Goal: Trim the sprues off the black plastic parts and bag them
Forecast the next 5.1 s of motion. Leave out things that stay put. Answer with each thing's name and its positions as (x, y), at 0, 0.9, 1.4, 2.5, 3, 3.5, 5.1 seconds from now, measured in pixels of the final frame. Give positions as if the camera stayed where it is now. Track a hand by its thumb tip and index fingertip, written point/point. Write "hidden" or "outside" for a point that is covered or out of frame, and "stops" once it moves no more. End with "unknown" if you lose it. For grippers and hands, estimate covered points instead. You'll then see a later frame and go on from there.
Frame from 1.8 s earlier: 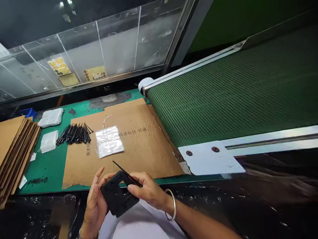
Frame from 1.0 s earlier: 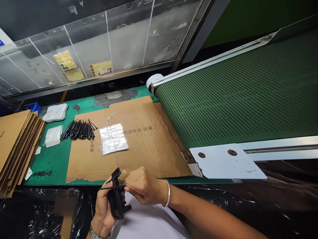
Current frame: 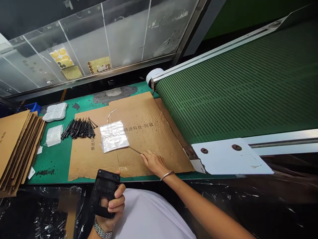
black plastic frame part: (105, 193) (124, 157) (119, 159) stops
thin black rod tool: (139, 153) (147, 149) stops
clear plastic bag: hidden hidden (113, 136) (108, 152) (109, 157) (118, 164) (116, 157)
left hand: (113, 187)/(116, 170) (115, 172)/(117, 173) (106, 158)/(105, 157) (101, 142)/(106, 145) (104, 144)/(108, 150) (115, 156)/(115, 159) (105, 161)/(109, 157)
right hand: (142, 155)/(142, 158) (128, 149)/(126, 150) (107, 145)/(108, 143) (100, 141)/(104, 148) (109, 155)/(117, 160) (109, 160)/(118, 162) unknown

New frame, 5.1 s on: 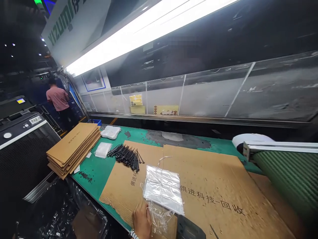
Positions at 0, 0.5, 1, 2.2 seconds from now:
black plastic frame part: (190, 230) (177, 234) (167, 237) (163, 221)
clear plastic bag: (160, 218) (161, 216) (160, 228) outside
left hand: (144, 209)/(150, 209) (152, 218)/(155, 217) (150, 225)/(153, 216) outside

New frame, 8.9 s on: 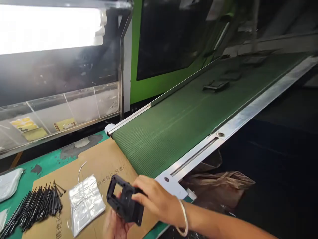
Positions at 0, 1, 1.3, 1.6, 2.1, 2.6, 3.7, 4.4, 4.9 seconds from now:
black plastic frame part: (125, 199) outside outside outside outside outside outside outside outside
left hand: (110, 210)/(113, 205) outside outside outside outside outside outside outside outside
right hand: (131, 191)/(133, 193) outside outside outside outside outside outside outside outside

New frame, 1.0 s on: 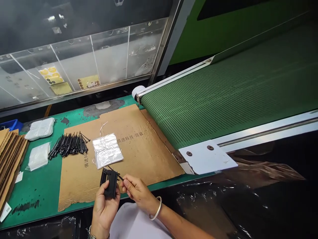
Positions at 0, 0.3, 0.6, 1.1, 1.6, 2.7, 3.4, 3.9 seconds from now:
thin black rod tool: (118, 176) (109, 199) (114, 189) (116, 201) (122, 230) (120, 220) (130, 205) (125, 201)
black plastic frame part: (109, 183) (107, 186) (110, 192) (117, 204) (117, 207) outside (129, 214) (113, 192)
left hand: (109, 182)/(109, 178) (106, 184)/(108, 182) (109, 191)/(110, 188) (118, 199)/(116, 181) (119, 201)/(118, 184) (128, 229)/(123, 207) (124, 202)/(122, 184) (113, 183)/(110, 176)
right hand: (123, 179)/(122, 188) (119, 200)/(121, 207) (122, 190)/(125, 198) (128, 199)/(130, 204) (132, 218)/(139, 223) (139, 217)/(147, 227) (139, 214)/(136, 209) (136, 203)/(132, 205)

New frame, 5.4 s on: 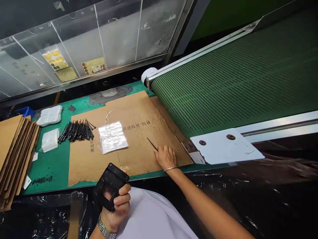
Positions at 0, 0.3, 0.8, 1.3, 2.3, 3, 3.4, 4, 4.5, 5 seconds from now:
black plastic frame part: (111, 187) (116, 183) (137, 152) (136, 155) stops
clear plastic bag: hidden hidden hidden hidden (111, 144) (104, 166) (115, 178) (158, 192) (137, 186) (120, 164)
left hand: (116, 182)/(120, 181) (122, 179)/(123, 187) (108, 171)/(111, 169) (102, 157)/(101, 155) (102, 149)/(99, 141) (99, 156)/(103, 158) (109, 162)/(113, 163) (145, 187)/(144, 191) (130, 180)/(125, 173) (110, 159)/(111, 162)
right hand: (155, 150)/(155, 150) (129, 160)/(125, 159) (133, 160)/(132, 165) (105, 148)/(107, 146) (101, 136)/(103, 140) (107, 165)/(116, 169) (117, 180)/(127, 183) (148, 203)/(159, 206) (143, 182)/(143, 187) (137, 161)/(140, 161)

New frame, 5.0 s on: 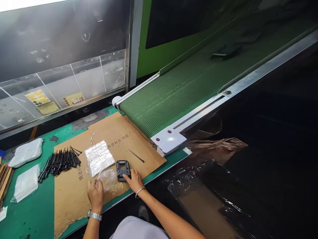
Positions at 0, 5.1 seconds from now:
right hand: (124, 173)/(127, 173) (230, 38)/(230, 43)

